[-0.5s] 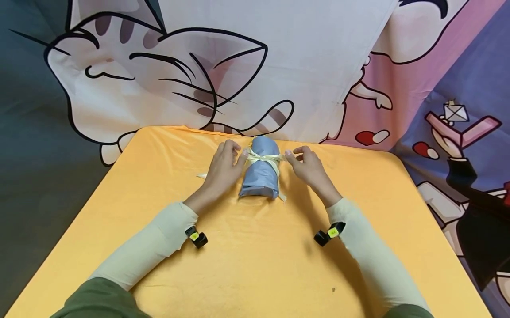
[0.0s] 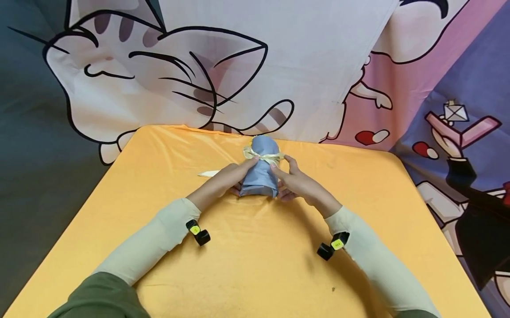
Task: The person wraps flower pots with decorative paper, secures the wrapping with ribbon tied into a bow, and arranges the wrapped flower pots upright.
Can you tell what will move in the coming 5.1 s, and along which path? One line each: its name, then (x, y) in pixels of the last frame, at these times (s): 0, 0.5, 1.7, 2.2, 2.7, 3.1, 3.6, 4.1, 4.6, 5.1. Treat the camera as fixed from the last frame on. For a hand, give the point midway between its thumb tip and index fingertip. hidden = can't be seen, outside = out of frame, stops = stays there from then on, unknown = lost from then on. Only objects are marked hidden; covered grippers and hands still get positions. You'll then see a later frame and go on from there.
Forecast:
blue-wrapped flower pot with ribbon bow: (261, 165) (261, 165) (264, 143) (266, 153) stops
left hand: (254, 169) (257, 163) (258, 143) (257, 151) (258, 154) (257, 153) (258, 154) (244, 169) (254, 173) (256, 182)
right hand: (279, 159) (270, 155) (267, 147) (269, 155) (269, 159) (270, 158) (270, 159) (282, 175) (273, 182) (269, 188)

